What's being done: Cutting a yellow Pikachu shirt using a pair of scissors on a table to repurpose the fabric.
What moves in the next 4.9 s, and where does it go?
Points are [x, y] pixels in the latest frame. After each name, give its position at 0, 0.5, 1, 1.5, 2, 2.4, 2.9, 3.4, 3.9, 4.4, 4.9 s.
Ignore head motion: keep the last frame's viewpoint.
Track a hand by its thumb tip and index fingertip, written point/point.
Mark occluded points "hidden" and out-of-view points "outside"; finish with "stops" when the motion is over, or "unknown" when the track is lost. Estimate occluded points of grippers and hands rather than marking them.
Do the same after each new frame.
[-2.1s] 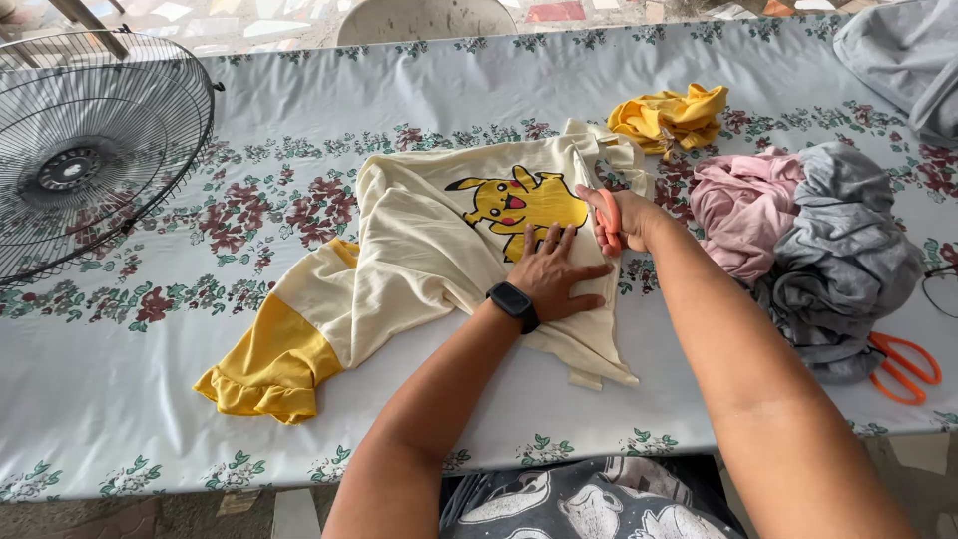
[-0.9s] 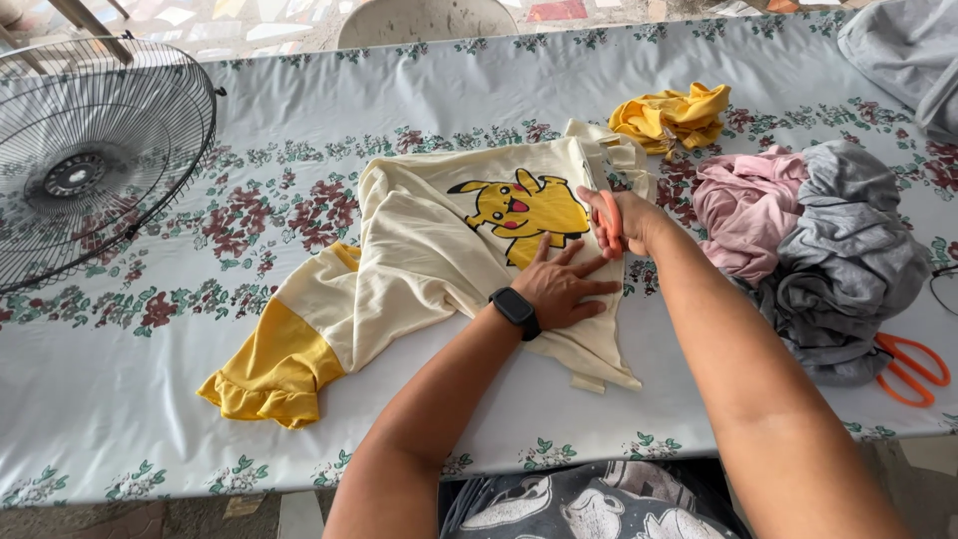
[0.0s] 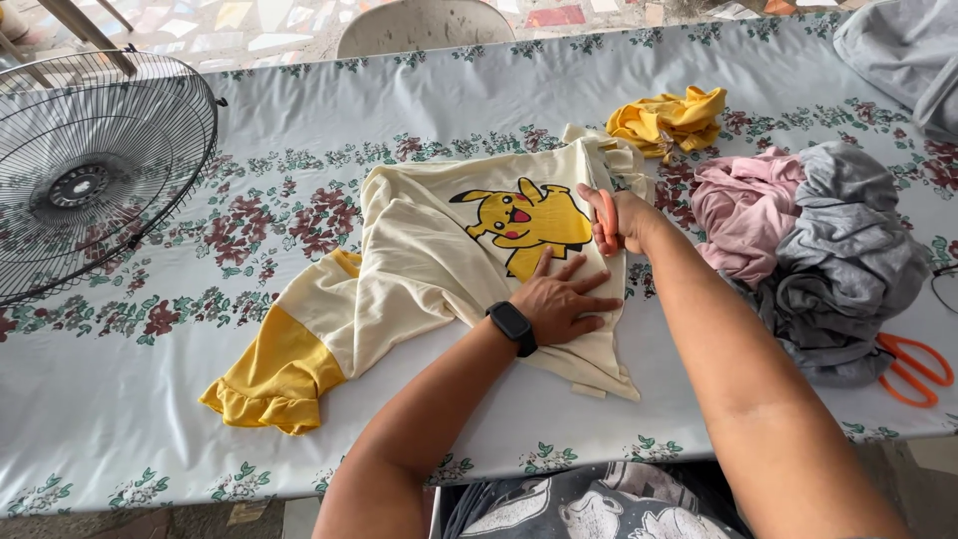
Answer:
orange-handled scissors: [602, 202] [598, 187] [599, 183] [598, 176] [602, 189] [599, 177] [610, 195] [700, 63] [628, 190] [606, 175] [586, 157]
cream fabric strip: [621, 160] [621, 160] [621, 160] [621, 160] [621, 160] [621, 160] [621, 164] [645, 156] [635, 161] [648, 160] [648, 160]
left hand: [599, 323]/[618, 303] [600, 324]/[619, 305] [601, 323]/[620, 305] [601, 323]/[620, 307] [602, 326]/[621, 309] [601, 324]/[620, 309] [602, 327]/[590, 259] [600, 300]/[562, 241] [546, 298]/[547, 276] [414, 229]/[391, 200] [485, 212]/[479, 202]
right hand: [580, 185]/[598, 217] [573, 174]/[590, 202] [579, 177]/[582, 191] [576, 166]/[592, 193] [578, 178]/[591, 208] [579, 165]/[591, 195] [614, 212]/[623, 199] [695, 63]/[710, 52] [631, 203]/[636, 191] [612, 193]/[619, 178] [593, 175]/[598, 162]

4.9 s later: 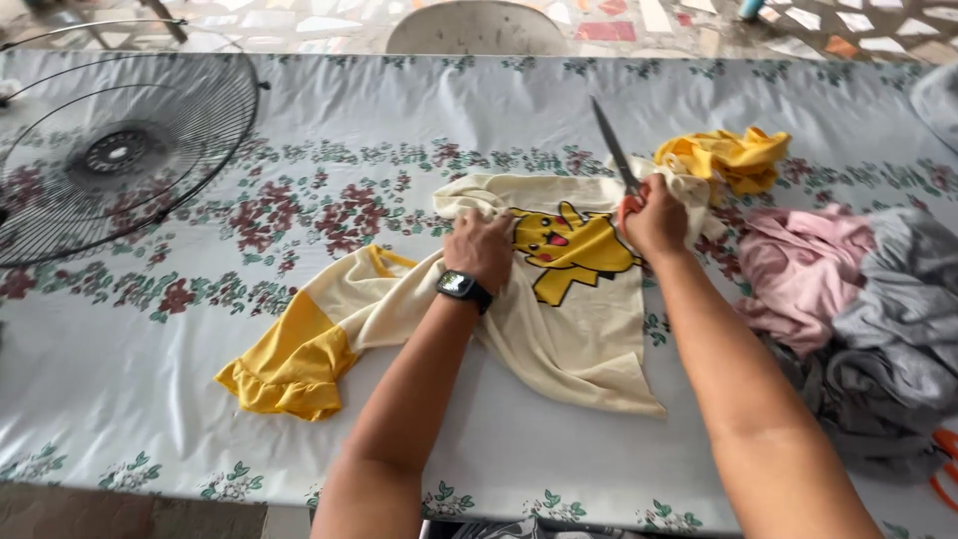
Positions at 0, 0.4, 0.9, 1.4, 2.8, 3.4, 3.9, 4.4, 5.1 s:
cream and yellow Pikachu shirt: [472, 277] [470, 270] [460, 257] [463, 253] [468, 256] [459, 258] [469, 259] [465, 258] [459, 256]
orange-handled scissors: [629, 180] [640, 159] [611, 180] [625, 168] [660, 286] [624, 340] [628, 341] [630, 325] [601, 300]
left hand: [515, 228]/[510, 216] [472, 220]/[463, 178] [605, 288]/[609, 255] [605, 253]/[597, 211] [617, 342]/[606, 339] [595, 275]/[594, 276] [601, 267]/[600, 272] [611, 274]/[604, 278] [595, 250]/[588, 252]
right hand: [633, 200]/[640, 186] [639, 180]/[652, 166] [613, 198]/[624, 182] [626, 185]/[637, 171] [647, 286]/[637, 296] [612, 333]/[597, 357] [612, 341]/[601, 365] [614, 320]/[609, 348] [582, 298]/[583, 326]

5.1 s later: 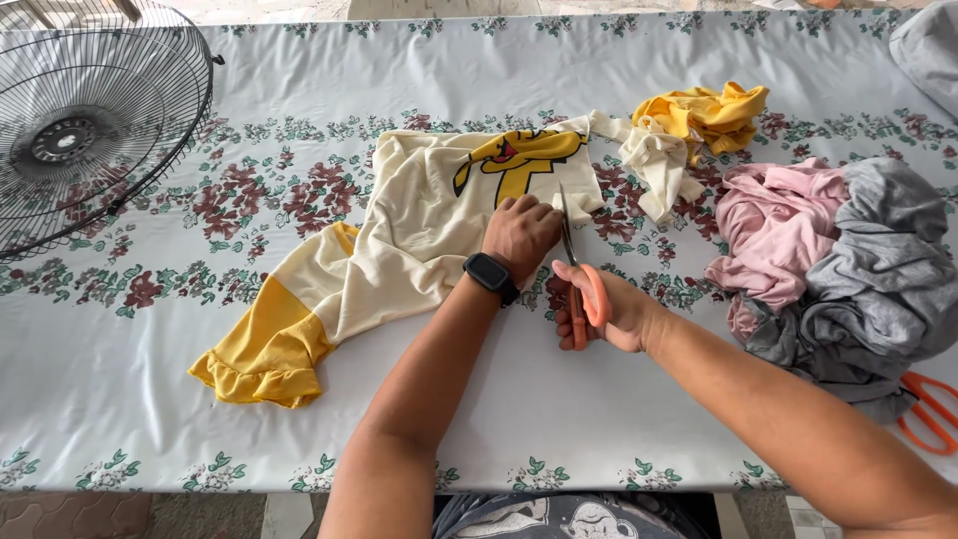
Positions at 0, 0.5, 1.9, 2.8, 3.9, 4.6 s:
orange-handled scissors: [572, 265] [555, 223] [567, 249] [572, 252] [560, 269] [559, 264]
left hand: [565, 216]/[559, 218] [539, 187]/[542, 190] [552, 201]/[556, 198] [551, 205]/[522, 208] [538, 208]/[527, 221] [536, 206]/[529, 220]
right hand: [553, 263]/[556, 292] [540, 217]/[540, 248] [544, 245]/[550, 282] [560, 249]/[562, 284] [542, 262]/[542, 277] [543, 267]/[545, 282]

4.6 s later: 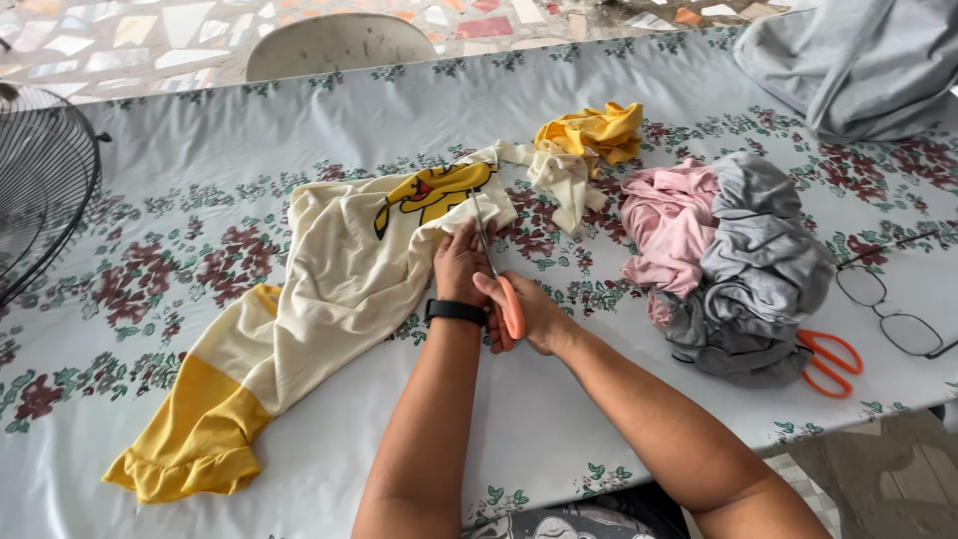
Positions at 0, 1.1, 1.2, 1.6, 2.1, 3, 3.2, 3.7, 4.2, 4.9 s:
left hand: [466, 223]/[461, 237] [478, 214]/[480, 215] [478, 214]/[480, 215] [476, 216]/[480, 223] [480, 217]/[481, 222] [479, 221]/[474, 220] [481, 225]/[475, 224] [482, 243]/[473, 252] [462, 209]/[458, 210] [471, 215]/[466, 225]
right hand: [479, 279]/[483, 294] [492, 266]/[501, 292] [490, 267]/[502, 293] [487, 270]/[503, 296] [485, 268]/[501, 301] [492, 251]/[488, 292] [492, 255]/[492, 290] [496, 254]/[494, 294] [495, 276]/[492, 311] [486, 244]/[480, 287]

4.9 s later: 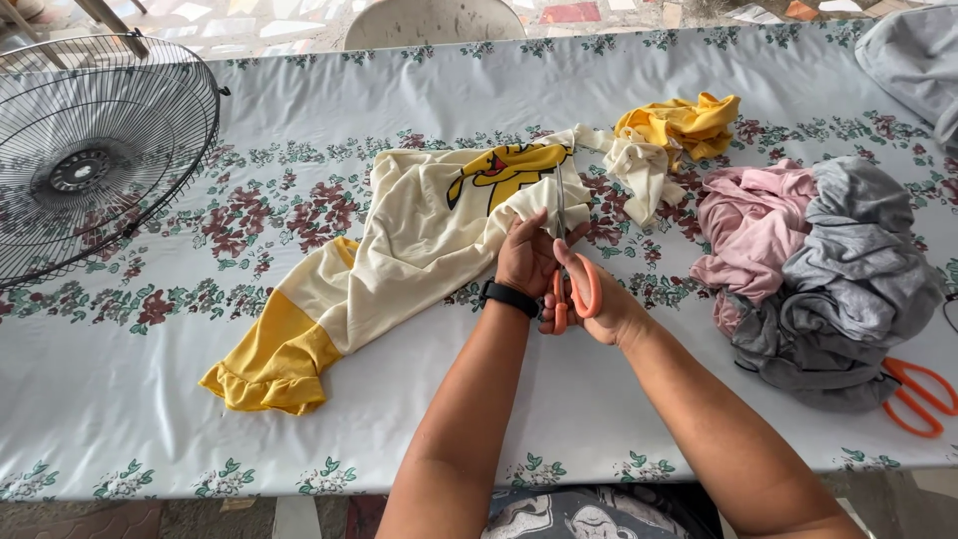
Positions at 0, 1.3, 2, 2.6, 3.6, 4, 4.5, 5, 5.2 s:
left hand: [543, 202]/[536, 212] [543, 220]/[533, 212] [541, 223]/[530, 212] [550, 230]/[544, 230] [549, 245]/[540, 239] [542, 247]/[538, 251] [548, 262]/[551, 265] [555, 280]/[556, 275] [558, 273]/[548, 266]
right hand: [557, 232]/[545, 275] [554, 254]/[546, 295] [548, 268]/[562, 292] [543, 263]/[552, 287] [544, 263]/[550, 288] [550, 258]/[558, 284] [551, 257]/[553, 280] stops

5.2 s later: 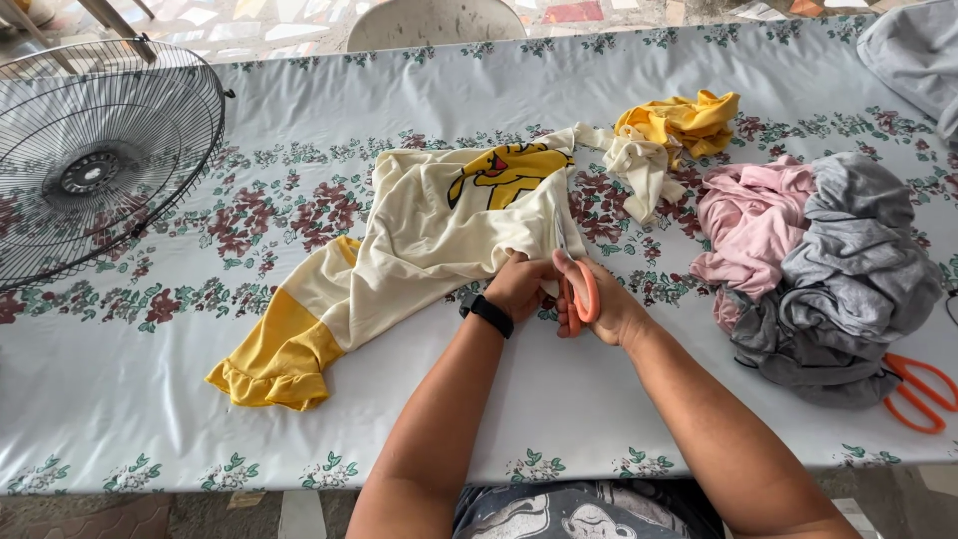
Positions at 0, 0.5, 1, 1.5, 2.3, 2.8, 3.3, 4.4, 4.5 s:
orange-handled scissors: [569, 258] [579, 255] [577, 249] [582, 244] [578, 244] [581, 241] [576, 243] [581, 252] [581, 250]
left hand: [557, 272]/[548, 266] [551, 282]/[542, 291] [574, 293]/[535, 299] [568, 318]/[533, 322] [564, 264]/[522, 280] [559, 282]/[573, 248] [566, 296]/[574, 263] [570, 267]/[569, 266] [569, 268]/[569, 267]
right hand: [554, 252]/[558, 275] [568, 241]/[573, 267] [568, 236]/[569, 268] [581, 218]/[576, 262] [563, 228]/[566, 260] [564, 223]/[572, 251] [558, 231]/[571, 254] [569, 238]/[572, 257] [568, 235]/[572, 256]

